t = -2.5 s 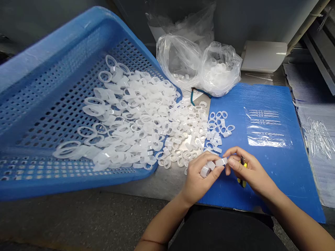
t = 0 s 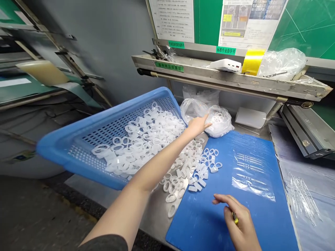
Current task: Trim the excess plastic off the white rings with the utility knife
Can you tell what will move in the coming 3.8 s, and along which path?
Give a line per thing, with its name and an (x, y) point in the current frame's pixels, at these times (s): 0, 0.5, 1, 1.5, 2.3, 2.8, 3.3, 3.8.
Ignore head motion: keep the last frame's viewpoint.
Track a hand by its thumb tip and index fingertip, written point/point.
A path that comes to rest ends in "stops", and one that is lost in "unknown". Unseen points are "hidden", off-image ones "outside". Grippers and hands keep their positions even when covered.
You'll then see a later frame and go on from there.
yellow and black utility knife: (234, 217) (233, 213) (240, 213) (238, 217) (231, 214) (225, 207) (226, 203) (224, 202)
white plastic ring: hidden hidden hidden (216, 156) (213, 199) (215, 194) (211, 189) (209, 191)
left hand: (212, 124)/(209, 116) (223, 105)/(221, 103) (223, 125)/(231, 125) (213, 162)/(213, 166) (219, 189)/(216, 196) (209, 191)/(218, 186) (211, 190)/(216, 187) (207, 178)/(212, 192)
right hand: (224, 203)/(212, 199) (220, 198)/(212, 196) (225, 198)/(218, 197) (225, 198)/(220, 197) (217, 194)/(218, 203) (217, 187)/(218, 198) (216, 189)/(218, 204) (212, 189)/(216, 200)

